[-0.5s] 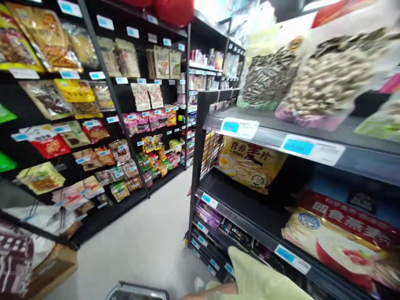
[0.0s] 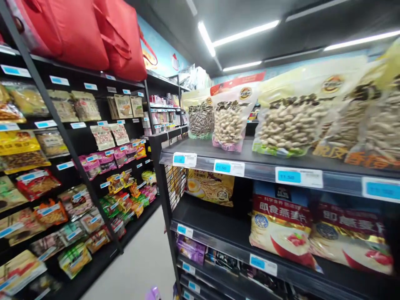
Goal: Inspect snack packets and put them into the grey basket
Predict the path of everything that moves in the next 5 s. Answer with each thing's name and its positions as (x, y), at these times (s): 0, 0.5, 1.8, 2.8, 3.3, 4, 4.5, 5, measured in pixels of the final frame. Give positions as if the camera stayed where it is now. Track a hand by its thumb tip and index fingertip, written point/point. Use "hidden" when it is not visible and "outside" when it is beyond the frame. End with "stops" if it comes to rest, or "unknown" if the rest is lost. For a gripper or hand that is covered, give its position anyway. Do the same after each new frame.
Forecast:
purple snack stick packet: hidden outside outside outside outside outside (218, 271) hidden

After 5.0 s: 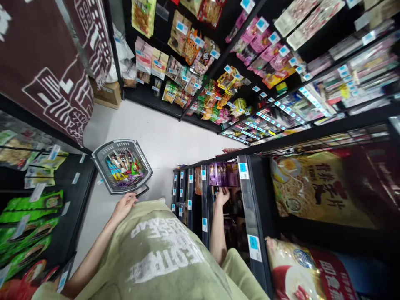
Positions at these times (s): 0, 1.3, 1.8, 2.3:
left hand: (139, 196)/(138, 195) (138, 200)/(140, 199) (151, 215)/(142, 220) (143, 217)/(134, 220)

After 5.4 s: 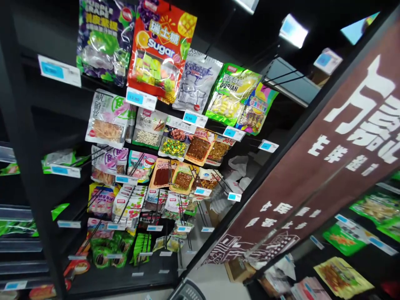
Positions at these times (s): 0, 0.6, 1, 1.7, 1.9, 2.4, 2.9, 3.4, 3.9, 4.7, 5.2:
purple snack stick packet: hidden hidden (161, 298) outside outside (159, 297) outside outside outside (157, 272) outside

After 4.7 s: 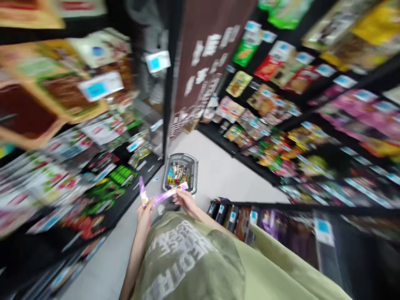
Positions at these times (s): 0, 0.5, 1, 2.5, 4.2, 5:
purple snack stick packet: (170, 193) (213, 190) (278, 223) hidden hidden hidden
purple snack stick packet: (143, 193) (189, 180) (209, 169) (222, 177) hidden hidden
left hand: (157, 198)/(152, 206) (194, 190)/(189, 190) (215, 177)/(208, 177) (218, 182)/(216, 181) (188, 194)/(188, 194) (180, 197)/(180, 198)
right hand: (176, 192)/(174, 195) (213, 190)/(212, 191) (278, 219)/(276, 216) (227, 177)/(223, 172) (230, 188)/(230, 189) (198, 185)/(198, 185)

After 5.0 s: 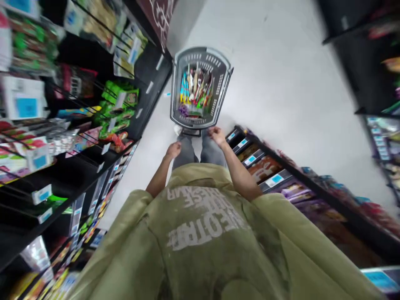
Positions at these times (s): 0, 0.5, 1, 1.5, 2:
left hand: (180, 147)/(182, 145) (191, 119)/(191, 119) (194, 122)/(194, 118) (191, 120)/(193, 121) (192, 113)/(189, 109)
right hand: (208, 131)/(208, 130) (215, 118)/(214, 117) unknown

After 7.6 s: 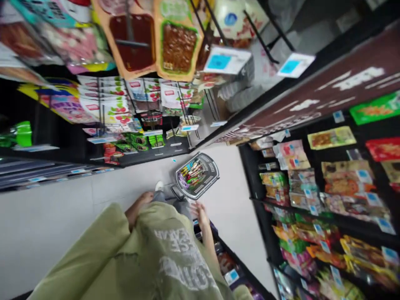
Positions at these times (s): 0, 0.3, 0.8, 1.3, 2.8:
purple snack stick packet: hidden hidden hidden (187, 174) (193, 200)
left hand: (159, 198)/(156, 200) (176, 191)/(177, 192) (186, 188)/(186, 190) (187, 179)/(187, 175) (195, 199)/(195, 199)
right hand: (199, 201)/(196, 204) (201, 191)/(201, 193) (200, 200)/(204, 202) (201, 192)/(206, 195) (195, 203)/(193, 195)

